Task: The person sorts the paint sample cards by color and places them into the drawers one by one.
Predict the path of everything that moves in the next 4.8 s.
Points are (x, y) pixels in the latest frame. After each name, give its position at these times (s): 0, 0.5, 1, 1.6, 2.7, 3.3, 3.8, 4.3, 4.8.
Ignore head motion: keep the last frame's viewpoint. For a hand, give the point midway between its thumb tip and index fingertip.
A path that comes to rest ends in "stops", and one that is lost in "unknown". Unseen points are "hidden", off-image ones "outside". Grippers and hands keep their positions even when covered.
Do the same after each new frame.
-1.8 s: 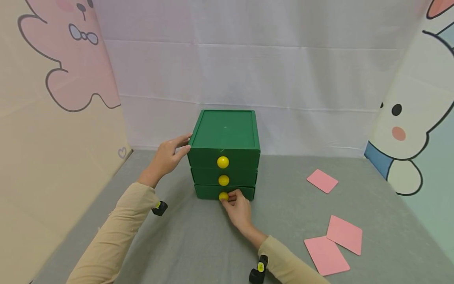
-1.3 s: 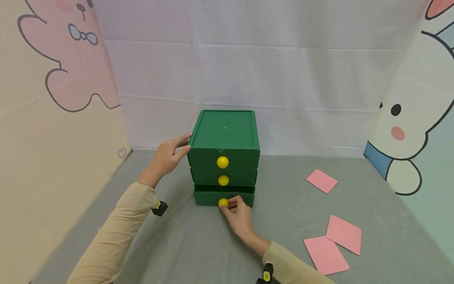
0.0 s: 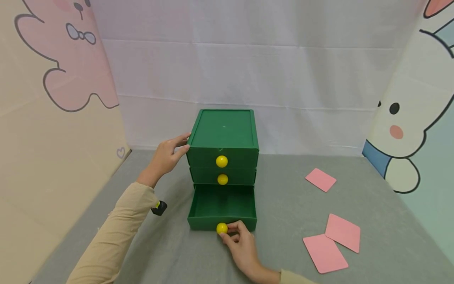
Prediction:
pink square card: (343, 233) (343, 233) (343, 233) (343, 233) (342, 232) (341, 223) (303, 203) (264, 203) (231, 207)
right hand: (221, 229) (220, 235) (223, 237) (263, 226) (345, 237) (343, 229) (306, 206) (267, 205) (234, 211)

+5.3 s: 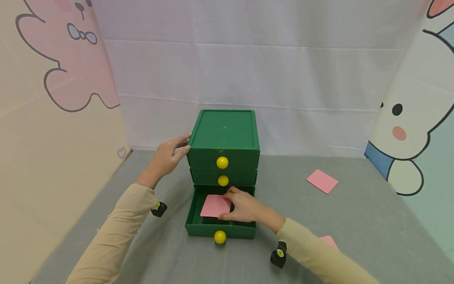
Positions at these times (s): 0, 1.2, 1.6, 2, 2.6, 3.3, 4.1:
pink square card: (216, 206) (208, 212) stops
pink square card: (328, 243) (328, 243) (328, 243) (328, 243) (328, 243) (331, 259) (322, 232)
right hand: (218, 208) (213, 206) (222, 205) (262, 203) (322, 243) (332, 247) (323, 216)

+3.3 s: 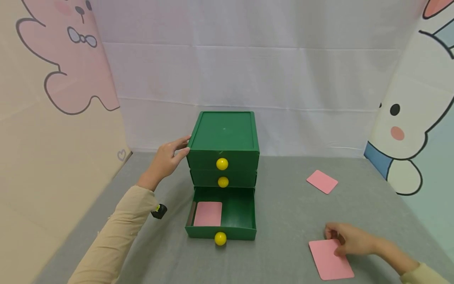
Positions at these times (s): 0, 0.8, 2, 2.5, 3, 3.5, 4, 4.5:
pink square card: (331, 260) (321, 233) (248, 200) (227, 211) (218, 212) (218, 218) stops
right hand: (333, 248) (323, 216) (255, 189) (234, 200) (225, 203) (226, 203) (239, 195) (288, 180)

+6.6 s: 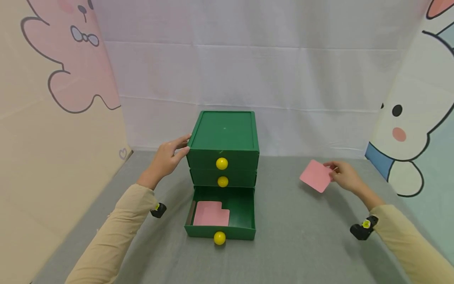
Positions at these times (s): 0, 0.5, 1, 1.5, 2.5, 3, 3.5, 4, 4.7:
pink square card: (316, 176) (300, 173) (280, 179) (256, 195) (231, 213) stops
right hand: (326, 170) (309, 166) (287, 170) (261, 184) (236, 204) (239, 199) (246, 196) (231, 236) (221, 239)

